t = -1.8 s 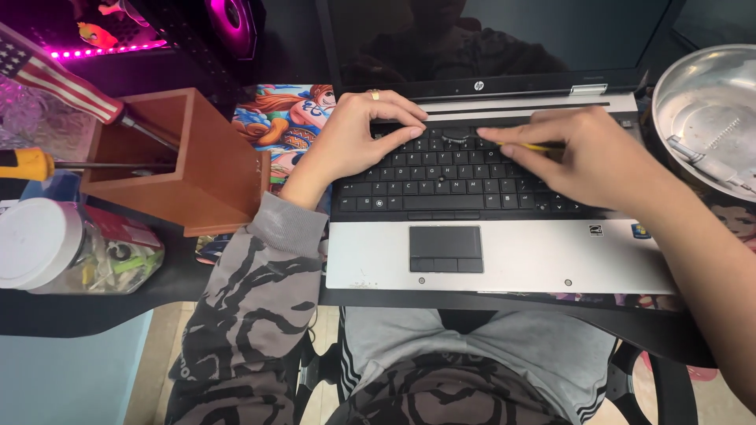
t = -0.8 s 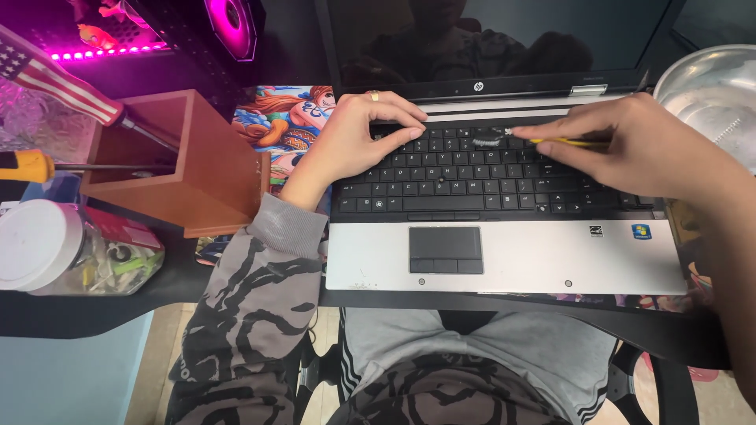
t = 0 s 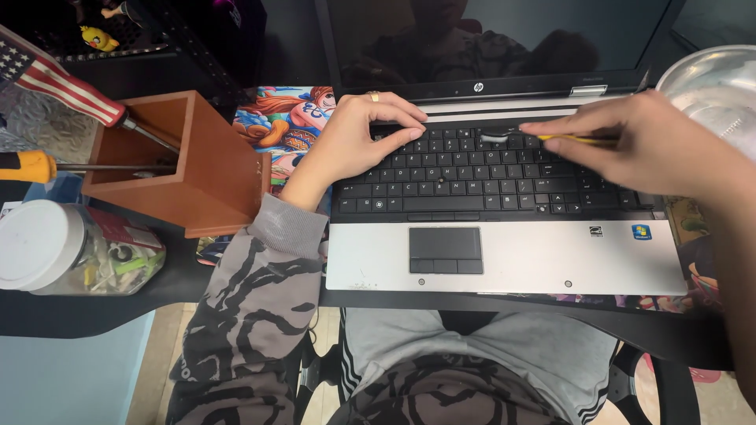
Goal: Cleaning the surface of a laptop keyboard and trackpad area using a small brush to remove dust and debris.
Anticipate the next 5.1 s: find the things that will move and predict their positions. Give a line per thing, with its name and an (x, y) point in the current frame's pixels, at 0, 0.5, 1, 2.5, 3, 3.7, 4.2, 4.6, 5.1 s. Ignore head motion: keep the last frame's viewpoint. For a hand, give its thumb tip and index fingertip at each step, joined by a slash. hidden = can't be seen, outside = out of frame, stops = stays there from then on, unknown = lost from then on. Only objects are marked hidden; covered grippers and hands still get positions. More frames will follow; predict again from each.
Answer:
small yellow-handled brush: (548, 138) (515, 162) (505, 162) (474, 179) (467, 155) (456, 178) (452, 152) (440, 171) (446, 188)
left hand: (422, 132)/(423, 135) (423, 131)/(424, 136) (422, 130)/(423, 135) (422, 131)/(423, 134) (419, 126)/(427, 118) (420, 129)/(422, 130) (337, 57)/(328, 44) (326, 55)/(333, 45) (327, 55)/(334, 46)
right hand: (554, 152)/(528, 133) (521, 175)/(485, 157) (508, 172)/(474, 155) (481, 192)/(444, 172) (470, 167)/(444, 145) (462, 194)/(430, 170) (456, 163)/(429, 140) (448, 187)/(416, 163) (456, 201)/(418, 185)

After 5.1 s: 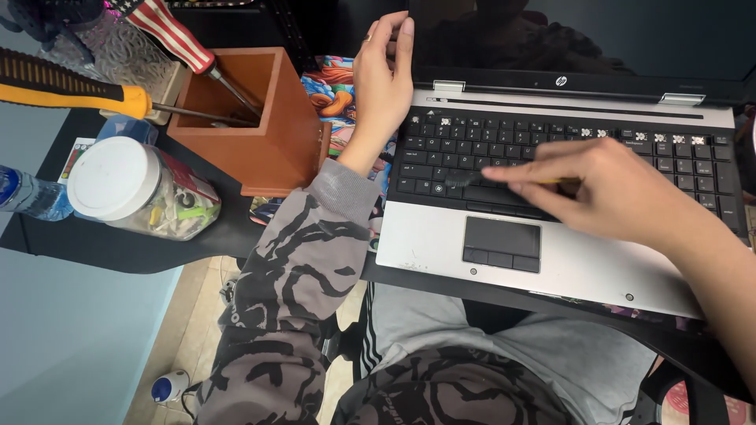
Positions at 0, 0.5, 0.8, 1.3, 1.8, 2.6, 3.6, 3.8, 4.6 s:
small yellow-handled brush: (512, 179) (514, 173) (511, 156) (514, 135) (504, 150) (482, 142) (471, 121) (462, 135) (447, 161)
right hand: (520, 195)/(483, 173) (520, 184)/(486, 163) (522, 169)/(488, 144) (523, 147)/(495, 121) (513, 164)/(481, 138) (491, 152)/(458, 129) (475, 128)/(447, 108) (466, 146)/(437, 124) (456, 167)/(417, 156)

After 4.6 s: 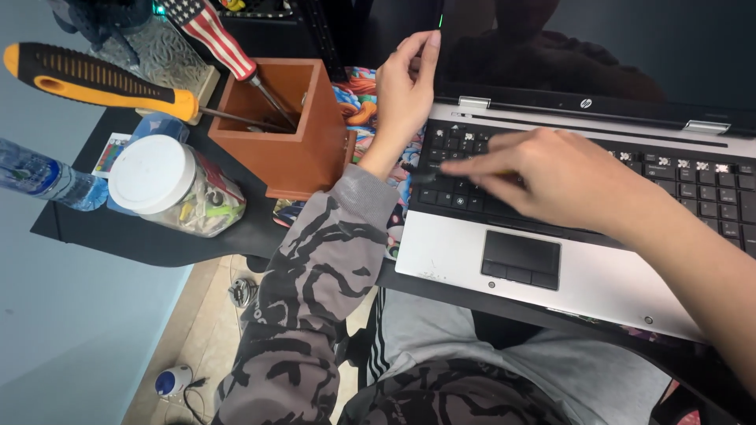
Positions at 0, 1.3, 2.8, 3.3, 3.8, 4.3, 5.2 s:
small yellow-handled brush: (470, 176) (504, 198) (540, 209) (544, 211) (524, 211) (470, 203) (562, 202)
right hand: (479, 182)/(440, 169) (517, 208)/(474, 189) (549, 224)/(505, 201) (554, 224)/(509, 204) (535, 224)/(490, 202) (477, 210)/(437, 194) (571, 217)/(536, 187)

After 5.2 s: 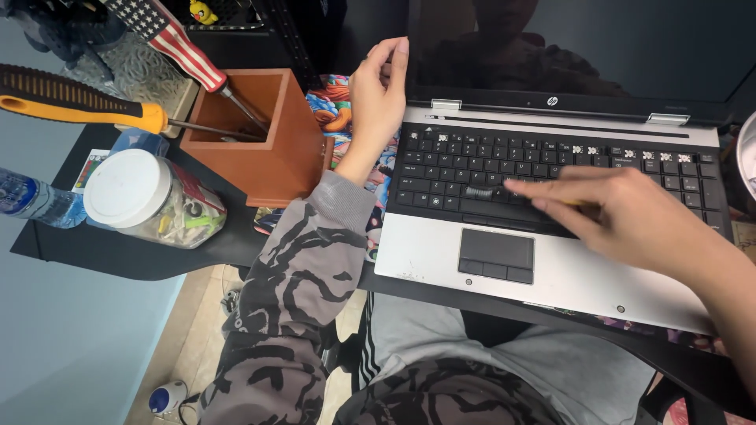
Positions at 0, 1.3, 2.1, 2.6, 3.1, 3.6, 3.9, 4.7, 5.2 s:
small yellow-handled brush: (533, 197) (543, 203) (556, 215) (566, 216) (562, 215) (556, 218) (572, 217) (626, 207) (620, 194)
right hand: (542, 211)/(507, 184) (556, 218)/(514, 193) (573, 232)/(522, 204) (585, 231)/(533, 201) (577, 231)/(528, 204) (574, 234)/(522, 207) (590, 233)/(538, 203) (634, 216)/(599, 192) (630, 209)/(595, 186)

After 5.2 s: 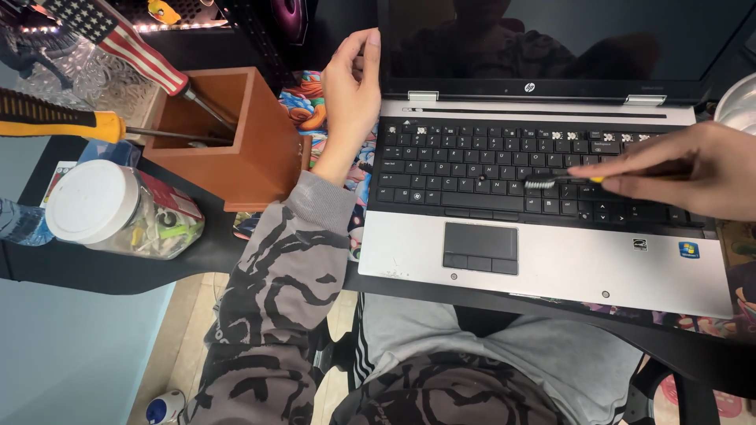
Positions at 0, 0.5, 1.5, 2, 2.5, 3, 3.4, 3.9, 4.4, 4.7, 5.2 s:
small yellow-handled brush: (600, 178) (601, 158) (619, 164) (612, 188) (619, 203) (639, 204) (650, 206) (635, 196) (598, 211) (606, 215) (619, 196)
left hand: (374, 39)/(386, 39) (375, 40)/(386, 44) (374, 40)/(387, 40) (490, 141)/(491, 116) (486, 174)/(494, 134) stops
right hand: (611, 193)/(576, 172) (610, 170)/(576, 152) (627, 172)/(594, 152) (622, 199)/(584, 173) (632, 215)/(588, 190) (646, 216)/(608, 190) (655, 211)/(616, 188) (644, 209)/(602, 184) (614, 227)/(567, 197) (623, 227)/(573, 201) (634, 215)/(588, 183)

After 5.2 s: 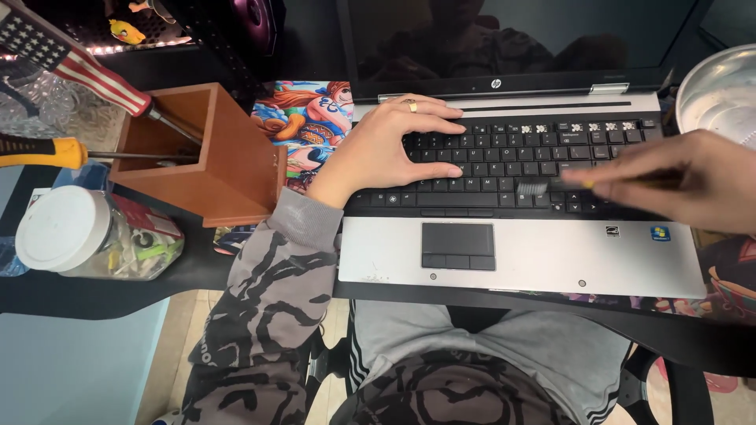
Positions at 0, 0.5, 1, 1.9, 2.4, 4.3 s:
small yellow-handled brush: (591, 184) (606, 173) (603, 146) (628, 143) (624, 175) (657, 170)
right hand: (607, 202)/(560, 173) (618, 191)/(579, 165) (611, 156)/(583, 136) (633, 149)/(609, 132) (634, 185)/(593, 165) (680, 185)/(635, 163)

